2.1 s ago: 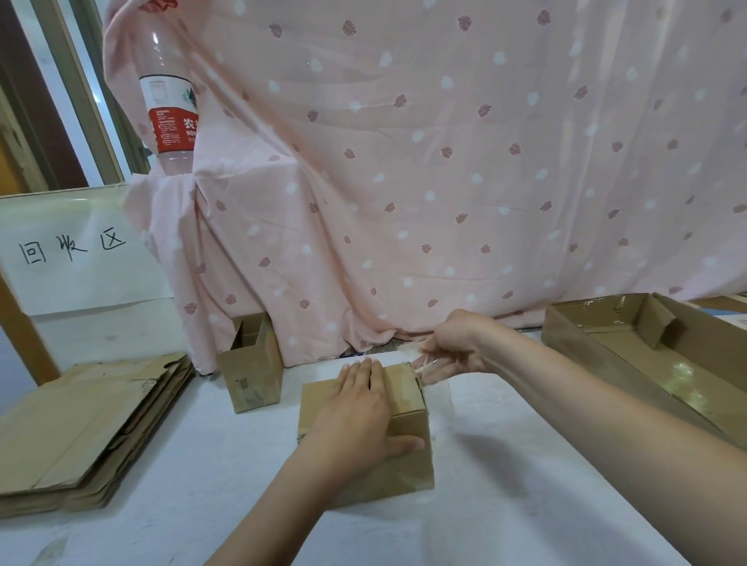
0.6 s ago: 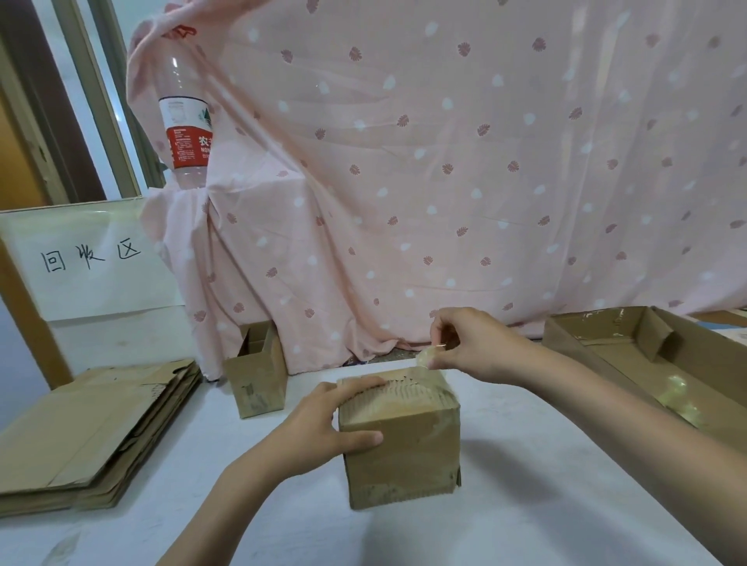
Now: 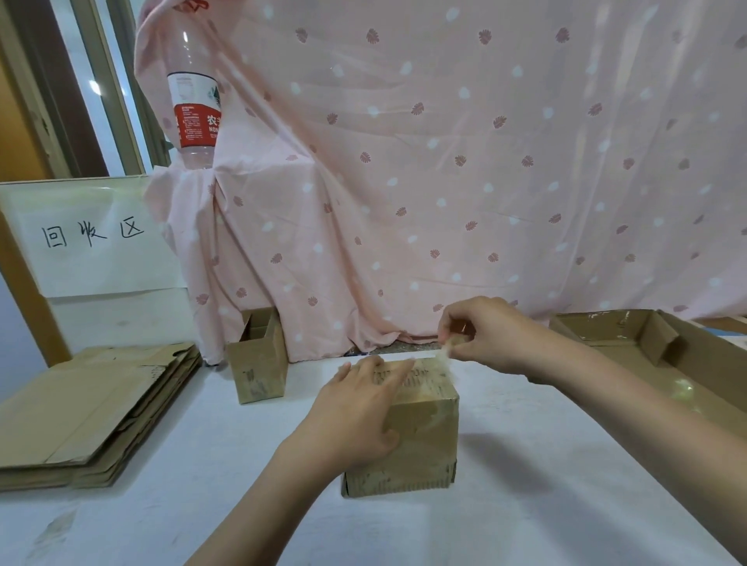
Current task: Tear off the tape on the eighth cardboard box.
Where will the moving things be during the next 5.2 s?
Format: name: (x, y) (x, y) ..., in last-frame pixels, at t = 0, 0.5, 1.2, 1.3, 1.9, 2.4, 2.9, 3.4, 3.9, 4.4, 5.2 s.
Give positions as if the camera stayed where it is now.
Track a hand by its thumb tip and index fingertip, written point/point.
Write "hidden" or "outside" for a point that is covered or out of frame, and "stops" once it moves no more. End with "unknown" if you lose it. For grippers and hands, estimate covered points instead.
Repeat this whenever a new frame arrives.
small brown cardboard box: (403, 427) (405, 428) (407, 428) (407, 428) (408, 427) (407, 427) (401, 417) (375, 395) (364, 461) (361, 463) (360, 465)
strip of clear yellowish tape: (445, 354) (437, 359) (445, 364) (447, 365) (443, 367) (433, 375) (422, 353) (434, 378) (433, 426) (433, 435) (433, 437)
left hand: (394, 422)/(411, 350) (400, 432)/(415, 358) (402, 434)/(417, 361) (402, 434)/(418, 361) (403, 433)/(418, 358) (402, 433)/(417, 359) (384, 408)/(396, 348) (383, 449)/(396, 341) (374, 454)/(403, 370) (416, 493)/(397, 368) (413, 497)/(396, 369)
right hand: (450, 347)/(441, 347) (431, 364)/(425, 360) (441, 355)/(442, 362) (440, 355)/(439, 361) (438, 373)/(429, 369) (417, 359)/(435, 363) (404, 394)/(409, 336) (419, 344)/(425, 381) (420, 394)/(411, 399) (419, 400)/(419, 406) (418, 402)/(416, 410)

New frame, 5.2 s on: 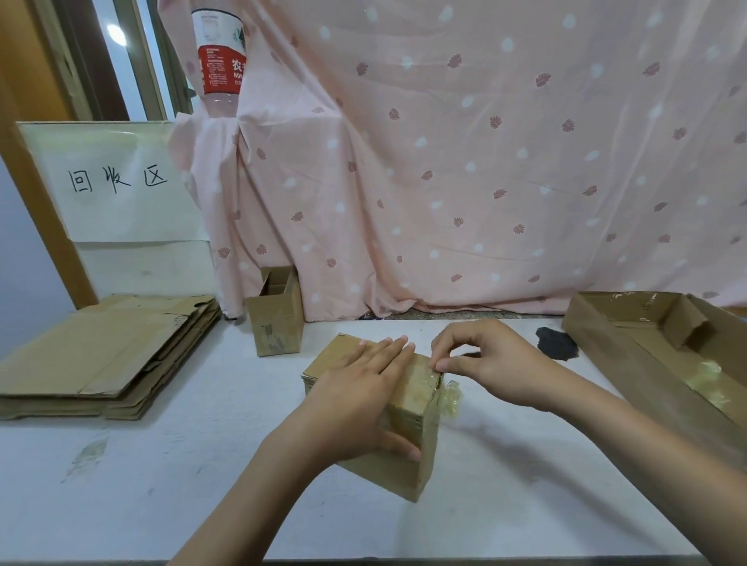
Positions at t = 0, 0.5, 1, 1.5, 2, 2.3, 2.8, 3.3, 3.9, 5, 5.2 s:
strip of clear yellowish tape: (449, 396) (453, 397) (456, 395) (453, 399) (451, 394) (452, 387) (441, 377) hidden hidden (447, 376) (447, 374)
left hand: (426, 450)/(417, 329) (429, 452)/(422, 331) (431, 446)/(420, 329) (433, 444)/(419, 329) (440, 431)/(411, 324) (438, 429)/(412, 325) (426, 418)/(402, 316) (427, 421)/(400, 321) (430, 420)/(405, 321) stops
right hand: (437, 362)/(435, 369) (437, 367)/(410, 350) (448, 365)/(446, 372) (441, 391)/(442, 394) (427, 400)/(429, 388) (428, 390)/(431, 391) (439, 392)/(461, 402) (424, 356)/(436, 345) (439, 368)/(417, 360) (438, 337)/(441, 337) (426, 330)/(427, 349)

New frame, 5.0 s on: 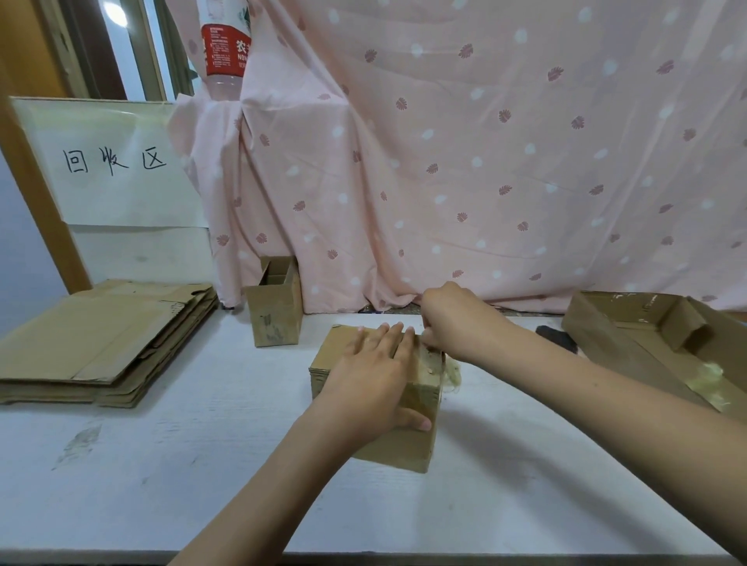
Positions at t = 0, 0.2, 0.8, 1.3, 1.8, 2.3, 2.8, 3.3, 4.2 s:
strip of clear yellowish tape: (451, 371) (450, 370) (452, 373) (461, 374) (450, 376) (438, 383) (448, 388) (449, 388) (443, 399)
left hand: (436, 413)/(412, 314) (434, 415)/(410, 317) (434, 416)/(409, 316) (432, 410)/(405, 314) (432, 409)/(403, 314) (431, 406)/(401, 314) (434, 403)/(399, 312) (433, 403)/(400, 312) (424, 394)/(398, 312)
right hand: (442, 332)/(447, 332) (431, 324)/(431, 343) (450, 330)/(441, 341) (478, 348)/(472, 348) (443, 382)/(446, 375) (432, 371)/(436, 382) (436, 376)/(447, 376) (464, 374)/(438, 336) (422, 407)/(443, 396)

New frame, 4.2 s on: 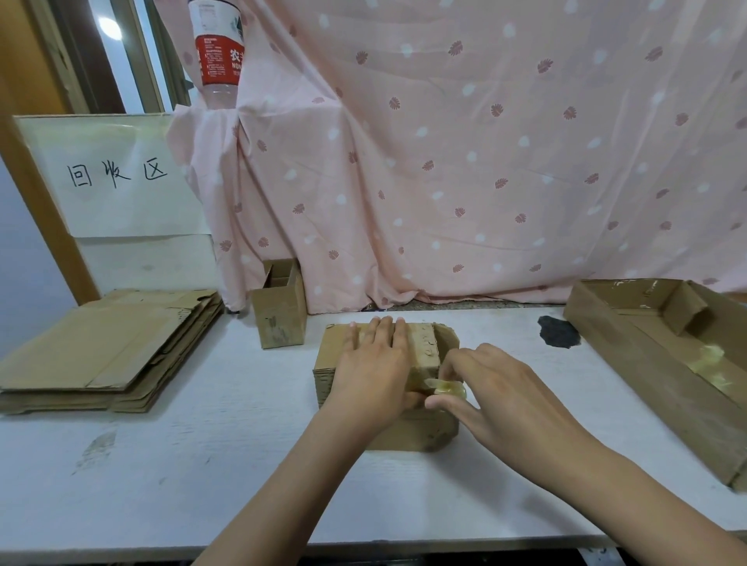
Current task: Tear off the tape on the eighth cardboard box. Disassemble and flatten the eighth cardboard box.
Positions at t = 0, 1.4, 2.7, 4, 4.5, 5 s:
small brown cardboard box: (386, 386) (398, 385) (405, 381) (510, 370) (510, 367) (527, 331)
strip of clear yellowish tape: (446, 389) (450, 395) (450, 392) (734, 334) (699, 368) hidden
left hand: (428, 386)/(399, 308) (410, 398)/(405, 309) (421, 394)/(412, 305) (533, 380)/(520, 304) (534, 377)/(519, 296) (528, 361)/(494, 264)
right hand: (425, 397)/(445, 386) (432, 414)/(419, 370) (436, 406)/(441, 386) (745, 351)/(736, 307) (704, 377)/(692, 364) (702, 320)/(694, 322)

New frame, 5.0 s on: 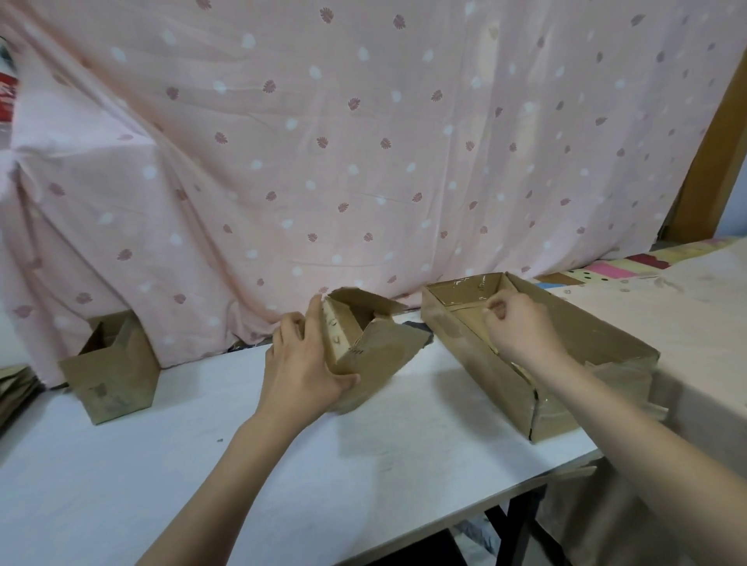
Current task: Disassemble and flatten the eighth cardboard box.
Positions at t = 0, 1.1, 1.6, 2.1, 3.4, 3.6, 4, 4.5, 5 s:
small brown cardboard box: (356, 348) (261, 395) (251, 416) (263, 414) (285, 447) (287, 453) (275, 435) stops
left hand: (362, 375)/(317, 291) (264, 402)/(233, 348) (230, 398)/(193, 373) (201, 437)/(221, 404) (222, 445)/(188, 399) (271, 450)/(271, 418) (259, 442)/(247, 436) (271, 429)/(266, 402) (278, 428)/(265, 409)
right hand: (489, 310)/(486, 312) (283, 354)/(283, 369) (275, 381)/(327, 375) (331, 387)/(312, 385) (324, 410)/(328, 400) (323, 407)/(334, 387) (289, 419)/(301, 394) (288, 419)/(301, 390) (289, 423)/(301, 403)

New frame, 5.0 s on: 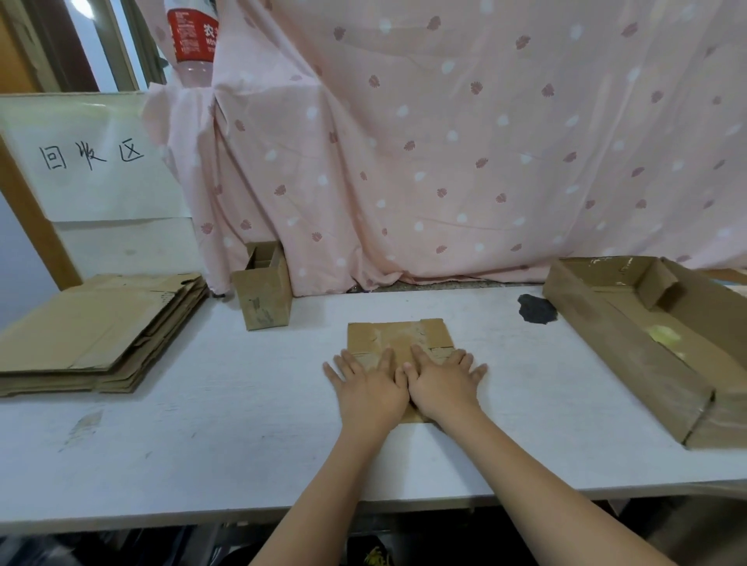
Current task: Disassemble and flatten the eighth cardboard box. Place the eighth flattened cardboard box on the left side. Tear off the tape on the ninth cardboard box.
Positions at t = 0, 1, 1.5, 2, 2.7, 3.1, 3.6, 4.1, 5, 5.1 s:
small brown cardboard box: (402, 369) (217, 304) (84, 285) (113, 314) (129, 312) (117, 300) (108, 304) stops
left hand: (400, 367)/(386, 348) (165, 316)/(130, 282) (29, 283)/(4, 258) (62, 305)/(52, 289) (104, 306)/(114, 294) (99, 295)/(100, 295) (160, 301)/(152, 298) (240, 295)/(226, 297) (232, 261)/(257, 285) (235, 266)/(261, 284)
right hand: (409, 364)/(418, 350) (261, 296)/(271, 270) (125, 282)/(166, 248) (140, 313)/(152, 301) (117, 304)/(144, 288) (147, 293)/(148, 281) (185, 297)/(198, 284) (277, 291)/(288, 285) (292, 272)/(283, 277) (292, 273)/(291, 275)

